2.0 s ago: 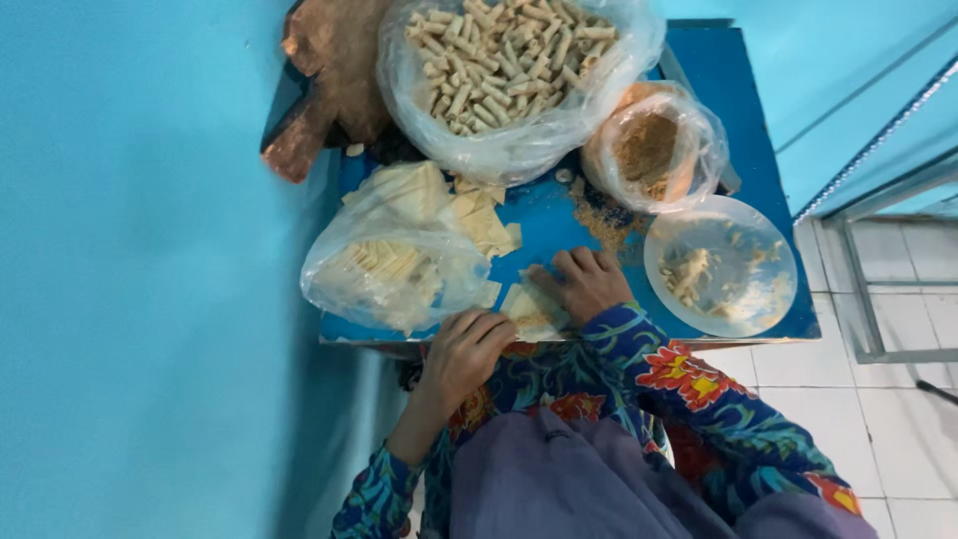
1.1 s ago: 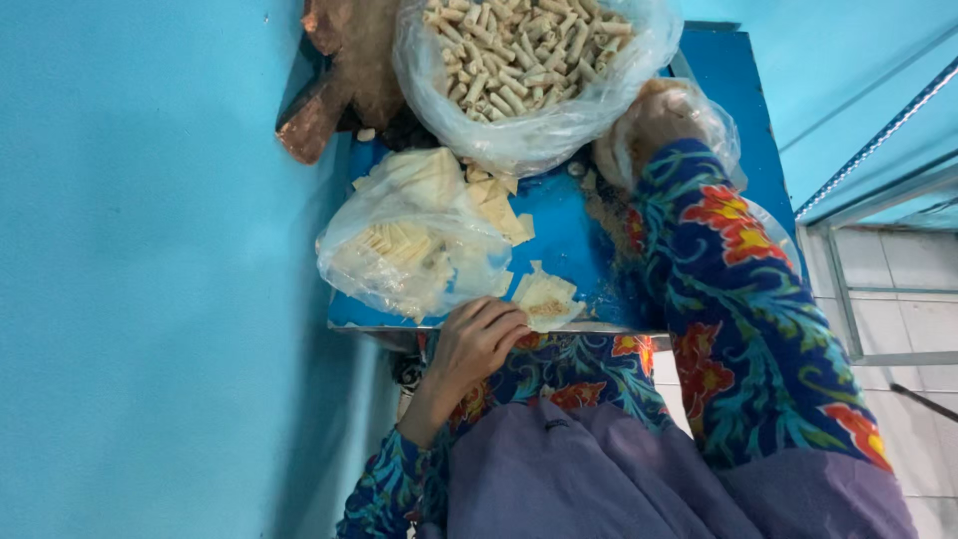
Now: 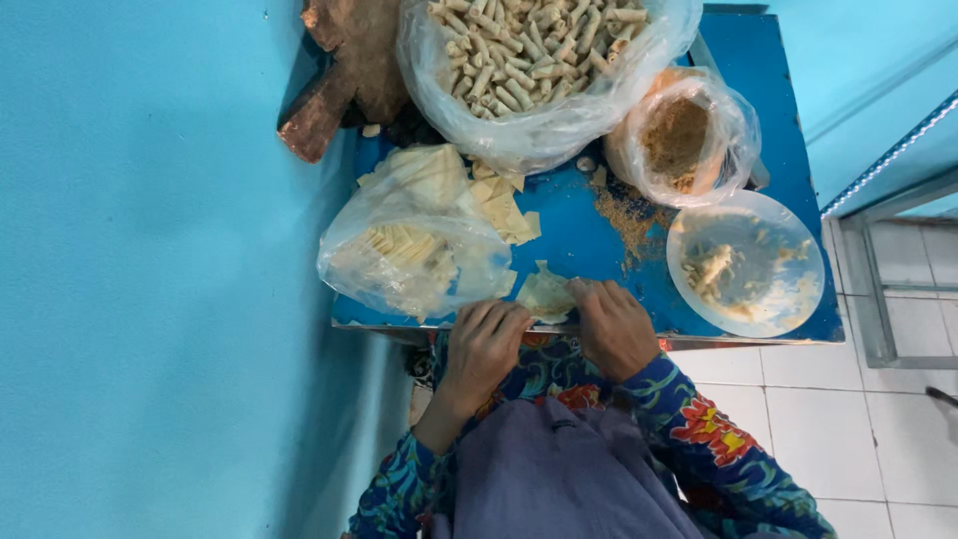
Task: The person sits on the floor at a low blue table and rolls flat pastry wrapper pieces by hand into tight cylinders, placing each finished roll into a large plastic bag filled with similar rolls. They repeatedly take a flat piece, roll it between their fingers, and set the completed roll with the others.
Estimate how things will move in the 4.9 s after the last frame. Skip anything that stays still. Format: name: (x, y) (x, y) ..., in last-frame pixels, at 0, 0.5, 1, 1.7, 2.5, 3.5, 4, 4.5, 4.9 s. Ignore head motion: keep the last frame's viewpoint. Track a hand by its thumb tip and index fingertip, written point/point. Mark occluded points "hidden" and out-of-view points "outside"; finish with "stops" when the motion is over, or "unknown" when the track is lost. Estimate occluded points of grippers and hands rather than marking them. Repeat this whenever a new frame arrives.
left hand: (533, 323)/(525, 313) (518, 332)/(525, 313) (533, 332)/(537, 316) (530, 308)/(530, 304) (532, 289)/(530, 292) (534, 313)/(531, 289) (540, 316)/(533, 290) stops
right hand: (584, 313)/(573, 287) (566, 318)/(547, 291) (570, 311)/(566, 286) (551, 318)/(545, 265) (553, 291)/(537, 249) (564, 308)/(553, 273) (567, 292)/(548, 249) (583, 200)/(580, 170) (653, 102)/(673, 63)

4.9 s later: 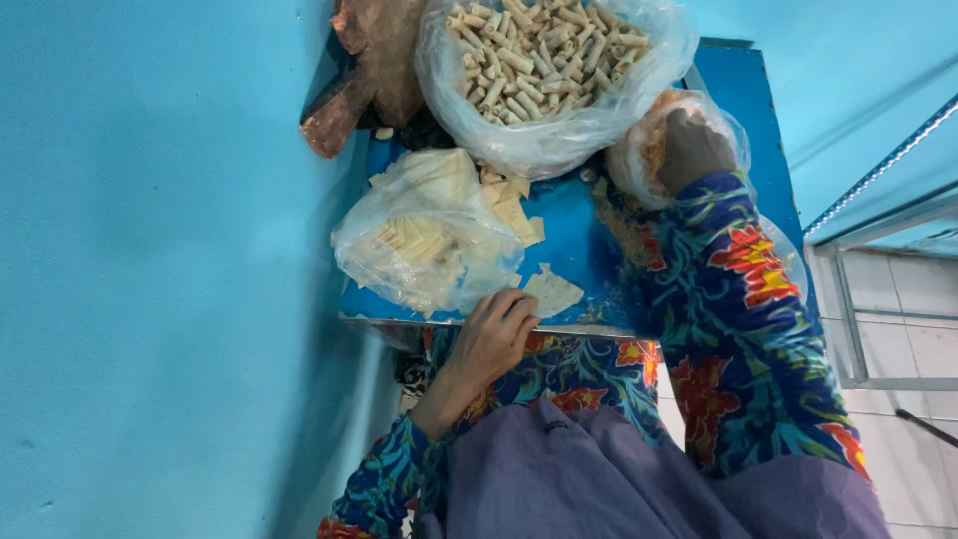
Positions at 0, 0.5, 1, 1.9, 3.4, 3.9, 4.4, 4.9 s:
pale pastry wrapper piece: (552, 293) (552, 293) (545, 299) (541, 298) (542, 289) (541, 292) (540, 283) (544, 266)
left hand: (535, 320)/(535, 304) (520, 310)/(513, 296) (526, 316)/(515, 313) (532, 327)/(537, 309) (519, 308)/(530, 292) (517, 310)/(528, 293) (544, 313)/(528, 277) (536, 297)/(532, 260)
right hand: (646, 129)/(664, 95) (632, 137)/(662, 112) (565, 318)/(549, 300) (562, 308)/(558, 281) (553, 305)/(551, 274) (556, 307)/(551, 273) (563, 313)/(553, 269) (572, 293)/(552, 243)

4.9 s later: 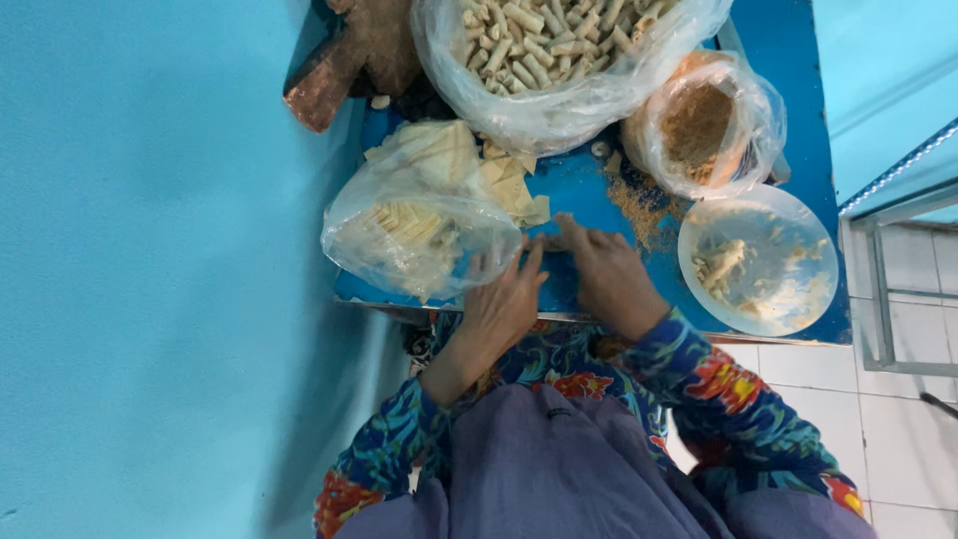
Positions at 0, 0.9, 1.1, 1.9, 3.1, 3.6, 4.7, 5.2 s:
pale pastry wrapper piece: hidden (503, 280) (490, 283) (566, 290) (583, 292) stops
clear plastic wrapper bag: (421, 214) (424, 215) (424, 194) (450, 221) stops
left hand: (541, 275)/(538, 236) (491, 278)/(486, 253) (442, 239)/(443, 217) (554, 329)/(554, 306) stops
right hand: (580, 271)/(560, 218) (504, 215)/(490, 134) (502, 181)/(515, 100) (681, 289)/(688, 241) (727, 353)/(717, 289) (729, 348)/(729, 304) (623, 302)/(610, 282) (657, 132)/(672, 81)

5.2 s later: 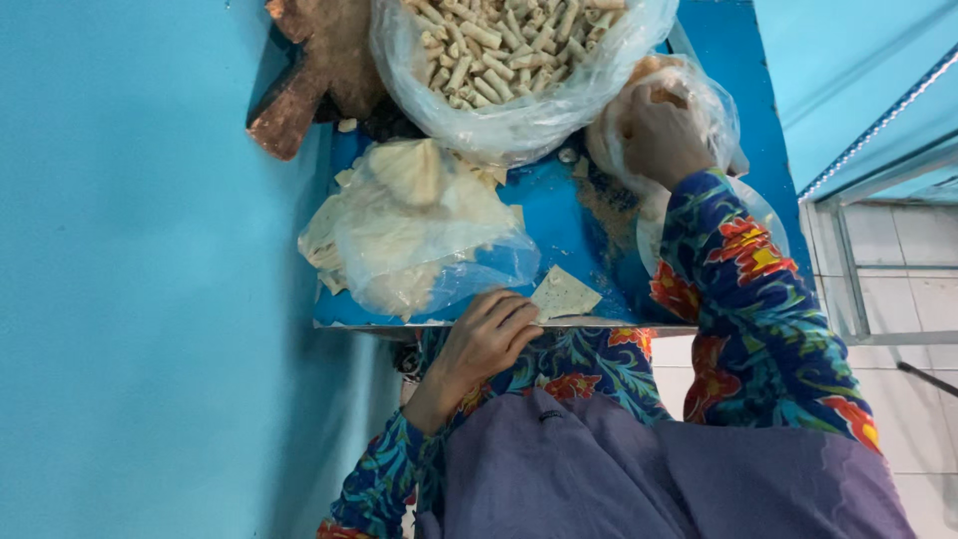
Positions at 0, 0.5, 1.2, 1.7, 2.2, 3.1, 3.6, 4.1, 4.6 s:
left hand: (540, 330)/(537, 312) (540, 317)/(519, 301) (543, 313)/(529, 308) (561, 337)/(556, 310) (549, 331)/(555, 310) (539, 306)/(549, 293) (535, 302)/(547, 291) stops
right hand: (622, 134)/(632, 86) (603, 207)/(611, 186) (593, 297)/(601, 279) (591, 301)/(593, 259) (586, 304)/(573, 267) (562, 295)/(547, 259) (573, 307)/(556, 258) (572, 313)/(561, 269) (572, 314)/(557, 255)

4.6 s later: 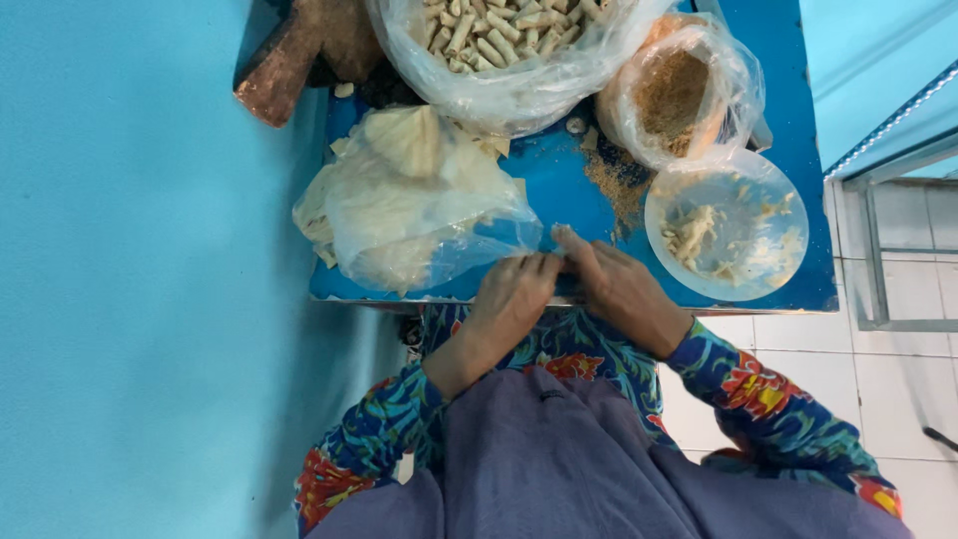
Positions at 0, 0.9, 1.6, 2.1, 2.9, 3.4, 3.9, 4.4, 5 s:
clear plastic wrapper bag: (424, 204) (424, 204) (417, 205) (405, 186) (377, 191) (403, 188) (409, 190) (407, 192) (407, 224)
left hand: (542, 280)/(548, 263) (545, 297)/(541, 261) (439, 263)/(440, 241) (428, 215)/(428, 193) (396, 194)/(378, 160) (432, 152)/(405, 119) (430, 158)/(411, 138) (421, 187)/(408, 176) (551, 316)/(532, 271)
right hand: (577, 290)/(563, 229) (563, 291)/(560, 223) (581, 125)/(590, 54) (479, 137)/(483, 37) (457, 200)/(443, 122) (493, 159)/(485, 82) (513, 164)/(503, 94) (502, 166)/(495, 96) (567, 324)/(568, 233)

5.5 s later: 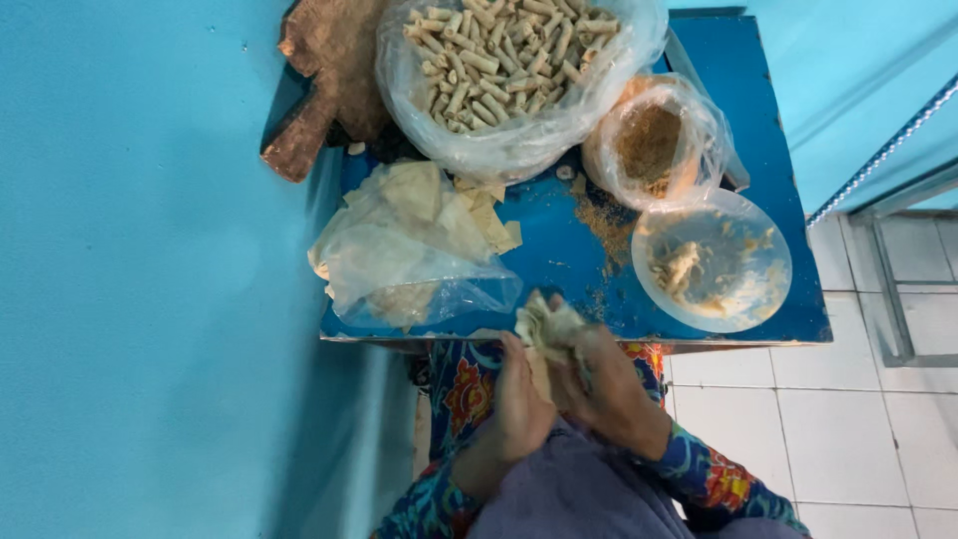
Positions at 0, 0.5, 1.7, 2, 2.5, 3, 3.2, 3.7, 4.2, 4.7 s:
clear plastic wrapper bag: (410, 260) (370, 225) (372, 240) stops
stack of pastry wrappers: (548, 338) (609, 316) (516, 302) (514, 305) (514, 308) (468, 295) (457, 284) stops
pale pastry wrapper piece: hidden hidden hidden hidden (560, 299) (549, 307) (560, 309) (551, 318) stops
left hand: (511, 332)/(547, 294) (400, 233)/(401, 206) (491, 308)/(512, 294) (492, 310)/(515, 296) (515, 310)/(508, 286) (516, 319)/(496, 302) (547, 347)/(541, 326) (536, 340)/(533, 331) stops
right hand: (562, 350)/(572, 322) (617, 316)/(640, 268) (546, 335)/(547, 290) (549, 329)/(545, 276) (581, 290)/(590, 245) (570, 325)/(563, 310) (595, 308)/(570, 284) (587, 322)/(526, 290) (597, 303)/(566, 272) (564, 338)/(537, 296)

